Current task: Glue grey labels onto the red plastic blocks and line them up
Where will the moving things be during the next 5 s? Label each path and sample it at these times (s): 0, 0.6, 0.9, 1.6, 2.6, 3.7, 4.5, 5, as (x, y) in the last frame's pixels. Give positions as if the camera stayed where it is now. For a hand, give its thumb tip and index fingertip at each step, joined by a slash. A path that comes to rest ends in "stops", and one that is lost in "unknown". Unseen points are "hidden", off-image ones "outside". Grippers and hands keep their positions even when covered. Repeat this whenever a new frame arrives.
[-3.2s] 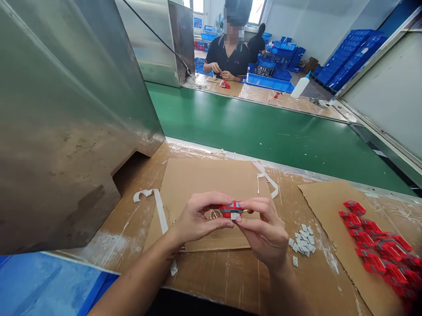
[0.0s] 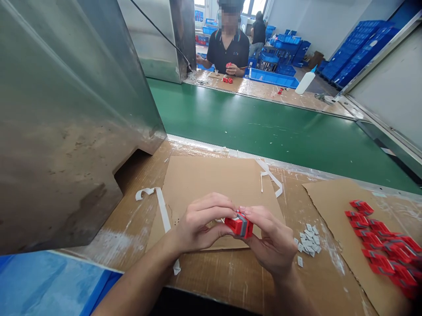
left hand: (239, 237)/(242, 220) (240, 238)/(241, 225) (229, 223)/(237, 216) (235, 228)/(230, 218) (235, 235)/(217, 233) (234, 231)/(235, 229) stops
right hand: (237, 229)/(244, 215) (238, 229)/(243, 213) (236, 229)/(242, 210) (236, 224)/(253, 205) (242, 223)/(241, 215) stops

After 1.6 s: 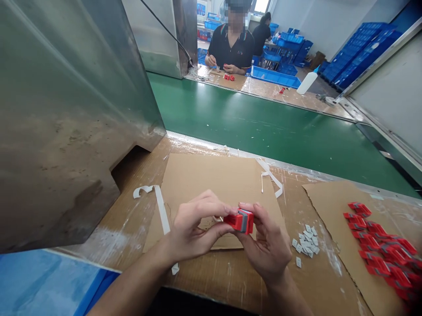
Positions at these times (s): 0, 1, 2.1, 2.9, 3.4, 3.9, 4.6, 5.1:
left hand: (237, 230)/(233, 220) (237, 237)/(219, 236) (236, 233)/(237, 231) (236, 231)/(238, 230) (237, 232)/(237, 233) (237, 230)/(238, 219) stops
right hand: (237, 225)/(256, 206) (244, 224)/(244, 217) (242, 225)/(243, 217) (240, 229)/(243, 215) (239, 228)/(241, 215) (245, 224)/(246, 221) (246, 220)/(246, 221) (244, 219)/(246, 220)

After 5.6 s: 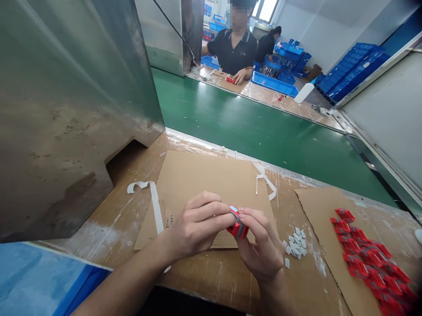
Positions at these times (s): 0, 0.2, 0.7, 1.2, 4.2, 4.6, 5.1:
red plastic block: (237, 224) (235, 225) (229, 224) (228, 221) hidden (323, 209) (323, 209)
red plastic block: hidden hidden hidden hidden hidden (175, 207) (199, 190)
thin wooden glue stick: hidden hidden hidden hidden (176, 272) (204, 235) (223, 209)
left hand: (226, 219)/(238, 224) (225, 217)/(237, 224) (226, 217)/(236, 225) (225, 217)/(237, 214) unknown

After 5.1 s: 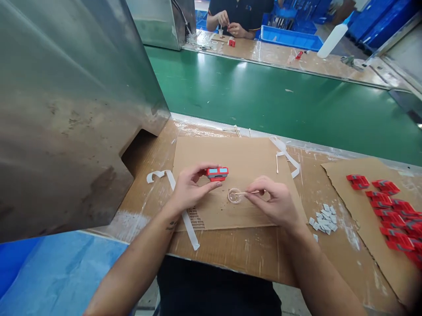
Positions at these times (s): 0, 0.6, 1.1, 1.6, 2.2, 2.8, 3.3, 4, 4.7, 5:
red plastic block: (217, 174) (223, 180) (232, 189) (231, 188) (224, 183) (214, 165) (243, 174) (244, 188) (247, 190) (248, 189)
thin wooden glue stick: (249, 192) (256, 192) (247, 194) (246, 193) (255, 192) (261, 191) stops
small grey label: hidden hidden hidden hidden hidden hidden (323, 214) (264, 192) (256, 196) (256, 197)
left hand: (221, 184)/(218, 167) (227, 187)/(225, 174) (236, 198)/(233, 184) (234, 196)/(233, 184) (225, 190)/(226, 176) (215, 176)/(213, 159) (246, 189)/(242, 169) (249, 207)/(242, 189) (250, 209)/(249, 188) (247, 205)/(250, 186)
right hand: (246, 193)/(247, 196) (263, 189)/(270, 190) (253, 193)/(259, 196) (256, 195)/(262, 197) (249, 204)/(242, 202) (324, 217)/(315, 214) (320, 213)/(320, 215) (263, 196)/(268, 197) (263, 203)/(256, 201) (261, 204)/(256, 205)

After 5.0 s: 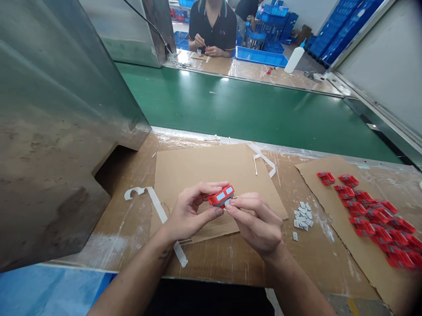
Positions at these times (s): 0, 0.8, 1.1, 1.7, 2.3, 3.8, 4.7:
red plastic block: (222, 196) (221, 202) (221, 203) (227, 212) (226, 213) (223, 208) (223, 211)
small grey label: (228, 203) (224, 209) (228, 205) (235, 207) hidden hidden (232, 212)
left hand: (222, 212)/(223, 193) (225, 214)/(225, 196) (227, 226)/(223, 197) (233, 234)/(231, 201) (234, 235)/(232, 204) (231, 221)/(231, 199) (230, 233)/(232, 201)
right hand: (234, 209)/(226, 210) (229, 211)/(230, 199) (229, 207)/(226, 204) (231, 210)/(233, 211) stops

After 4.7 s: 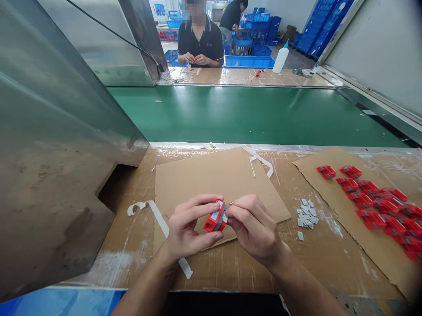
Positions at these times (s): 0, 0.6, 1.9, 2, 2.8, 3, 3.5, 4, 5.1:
red plastic block: (216, 218) (215, 218) (214, 216) (216, 216) (217, 207) (213, 208) (215, 213) (216, 217) (217, 223)
small grey label: (225, 218) (224, 216) (223, 213) (225, 212) (224, 202) (217, 204) (220, 209) (220, 213) hidden
left hand: (224, 239)/(223, 207) (224, 235)/(225, 207) (223, 230)/(223, 206) (225, 229)/(224, 206) (217, 214)/(219, 200) (215, 219)/(214, 204) (213, 222)/(215, 208) (213, 225)/(217, 215) (229, 233)/(228, 220)
right hand: (231, 216)/(223, 216) (230, 215)/(221, 218) (229, 214)/(222, 217) (230, 213)/(222, 219) (231, 209)/(227, 207) (223, 219)/(219, 216) (230, 224)/(222, 219) (228, 222)/(224, 209) (229, 221)/(225, 227)

